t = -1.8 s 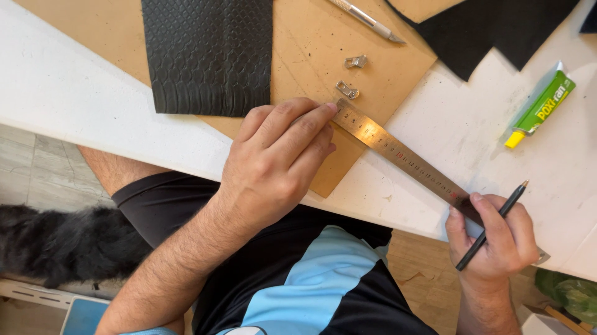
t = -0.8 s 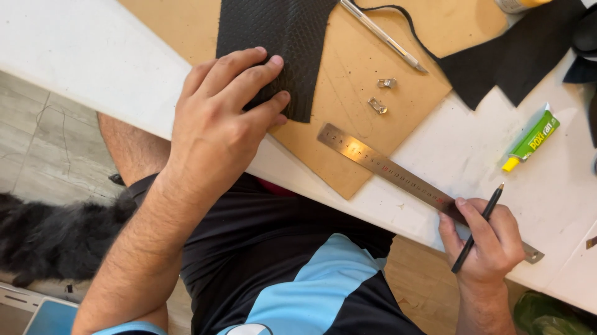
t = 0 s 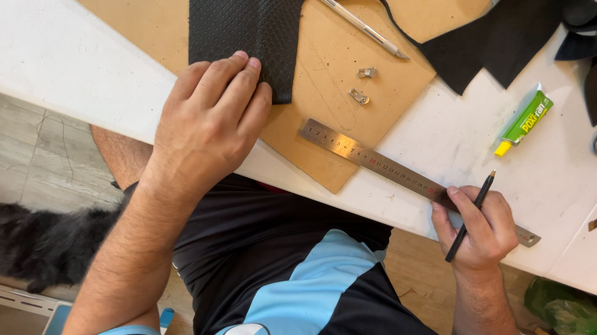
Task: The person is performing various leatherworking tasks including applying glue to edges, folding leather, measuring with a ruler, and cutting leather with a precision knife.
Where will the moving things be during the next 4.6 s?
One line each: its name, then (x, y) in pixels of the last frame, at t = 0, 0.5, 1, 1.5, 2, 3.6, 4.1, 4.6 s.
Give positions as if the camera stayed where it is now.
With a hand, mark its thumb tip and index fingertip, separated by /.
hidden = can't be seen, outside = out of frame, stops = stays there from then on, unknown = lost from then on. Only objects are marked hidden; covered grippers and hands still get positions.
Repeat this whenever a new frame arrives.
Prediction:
black scale-textured leather piece: (244, 39) outside (213, 101) (250, 117) (270, 80) hidden hidden (230, 53)
steel ruler: (417, 182) (426, 184) (430, 184) (425, 183) (424, 182) (433, 176) (428, 171) (428, 171)
left hand: (254, 77)/(255, 87) outside (265, 48)/(270, 53) (313, 51)/(308, 63) (289, 107)/(294, 49) unknown
right hand: (440, 198)/(453, 190) (442, 195)/(456, 188) (445, 197)/(459, 190) (443, 196)/(456, 189) (442, 195)/(456, 188) (449, 193)/(463, 192) (455, 190)/(461, 190) (465, 194)/(466, 185)

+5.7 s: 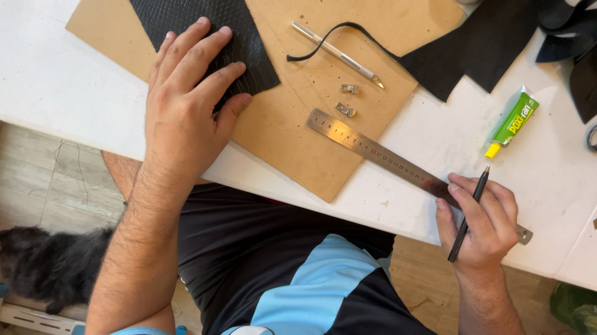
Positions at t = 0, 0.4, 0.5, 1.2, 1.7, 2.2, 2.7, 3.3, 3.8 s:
black pen: (468, 214) (468, 214) (468, 214) (468, 213) (469, 211) (451, 223) (418, 3) outside outside
silver precision knife: (338, 54) (338, 54) (338, 54) (338, 54) (338, 54) (338, 54) (338, 54) (378, 41) (515, 91)
left hand: (251, 87)/(241, 67) (252, 88)/(241, 68) (251, 89)/(241, 69) (250, 89)/(241, 71) (251, 87)/(241, 70) (293, 168)/(290, 156) (337, 238)/(324, 224) (320, 82)/(304, 46) unknown
right hand: (444, 195)/(451, 189) (443, 195)/(450, 189) (444, 196)/(451, 188) (446, 193)/(451, 185) (446, 193)/(451, 185) (428, 220)/(430, 177) outside (398, 46)/(387, 31) (490, 110)/(504, 107)

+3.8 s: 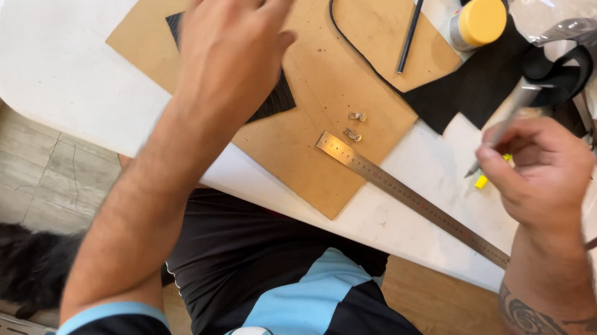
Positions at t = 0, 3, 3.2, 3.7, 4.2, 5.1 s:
black scale-textured leather piece: (266, 93) hidden (257, 50) (283, 59) (276, 67) (284, 68)
silver precision knife: (502, 128) (491, 125) (495, 166) (404, 213) (409, 220) (406, 221)
right hand: (479, 143)/(492, 142) (511, 140)/(504, 149) (509, 167)/(498, 173) (385, 205)/(390, 200) (383, 208)/(389, 200) (376, 205)/(384, 198)

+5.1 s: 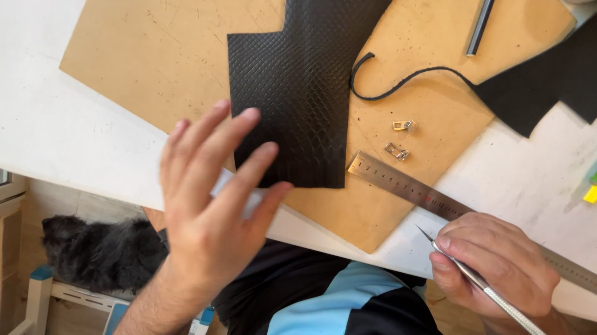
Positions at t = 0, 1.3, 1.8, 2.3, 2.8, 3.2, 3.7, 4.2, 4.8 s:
black scale-textured leather piece: (300, 86) (300, 78) (300, 78) (300, 78) (300, 78) (300, 78) (322, 70) (299, 85) (292, 98)
steel ruler: (471, 221) (471, 221) (471, 221) (471, 221) (471, 221) (471, 221) (471, 221) (485, 223) (523, 201)
silver precision knife: (483, 287) (491, 270) (491, 270) (488, 266) (489, 268) (502, 271) (509, 280) (476, 235) (524, 212)
metal zipper slider: (404, 126) (404, 126) (404, 126) (404, 126) (404, 126) (404, 126) (404, 126) (404, 126) (427, 106)
metal zipper slider: (396, 152) (396, 152) (396, 152) (396, 152) (396, 152) (396, 152) (396, 152) (396, 152) (409, 107)
left hand: (283, 179)/(272, 154) (337, 183)/(305, 115) (336, 182)/(304, 115) (334, 182)/(303, 115) (334, 181)/(304, 114) (342, 186)/(306, 115) (307, 101)/outside (281, 107)/(269, 16) (295, 134)/(270, 86)
right hand: (435, 249)/(445, 239) (442, 236)/(448, 226) (442, 236)/(449, 224) (441, 232)/(449, 223) (441, 235)/(449, 225) (450, 232)/(456, 226) (460, 240)/(463, 228) (431, 212)/(448, 200) (485, 177)/(504, 177)

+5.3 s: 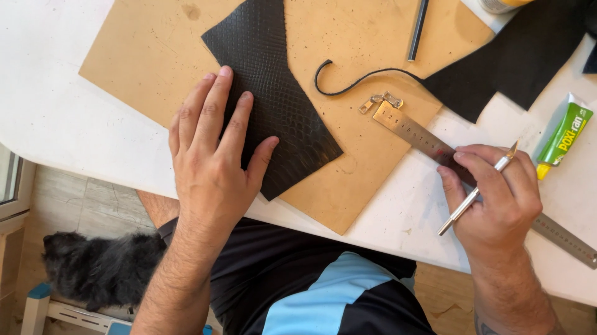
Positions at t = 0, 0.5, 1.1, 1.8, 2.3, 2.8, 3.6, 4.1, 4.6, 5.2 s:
black scale-textured leather piece: (264, 95) (264, 94) (259, 109) stops
steel ruler: (481, 182) (481, 179) (484, 177) (481, 175) (462, 168) stops
silver precision knife: (478, 190) (480, 187) (483, 183) (482, 187) (422, 174) (377, 145) (388, 144) (390, 140) (386, 144) (385, 145)
left hand: (273, 129)/(249, 99) (274, 129)/(249, 99) (273, 143)/(233, 110) (314, 176)/(301, 132) (310, 184)/(308, 137) (303, 173)/(297, 143) (300, 168)/(310, 139) (301, 169)/(311, 137) (299, 167)/(311, 137) (298, 164)/(310, 136)
right hand: (444, 159)/(459, 158) (444, 158)/(460, 156) (449, 153)/(463, 151) (446, 161)/(466, 149) (378, 144)/(361, 131) (320, 125)/(325, 122) (333, 123)/(338, 119) (330, 123)/(337, 123) (327, 121)/(331, 125) (328, 121)/(331, 126)

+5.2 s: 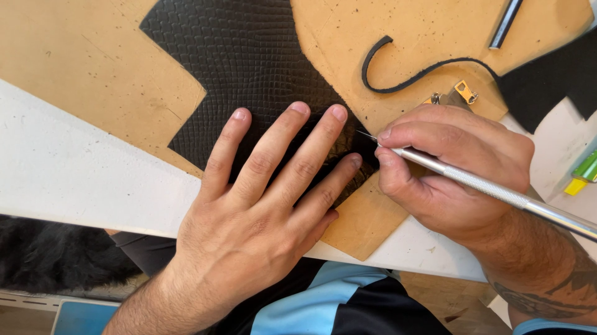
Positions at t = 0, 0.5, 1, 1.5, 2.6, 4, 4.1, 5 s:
black scale-textured leather piece: (259, 91) (259, 91) (266, 88) (322, 86) (295, 67) (308, 63) (306, 61) (314, 34)
silver precision knife: (479, 183) (483, 178) (486, 171) (509, 160) (399, 189) outside outside outside
left hand: (337, 193)/(356, 152) (336, 194)/(354, 153) (341, 249)/(313, 173) (242, 169)/(239, 174) (260, 165)/(241, 162) (270, 178)/(248, 132) (270, 169)/(252, 129) (283, 145)/(261, 102)
right hand: (384, 131)/(386, 138) (391, 137)/(397, 135) (393, 138)/(399, 133) (414, 132)/(416, 123) (309, 149)/(311, 152) unknown

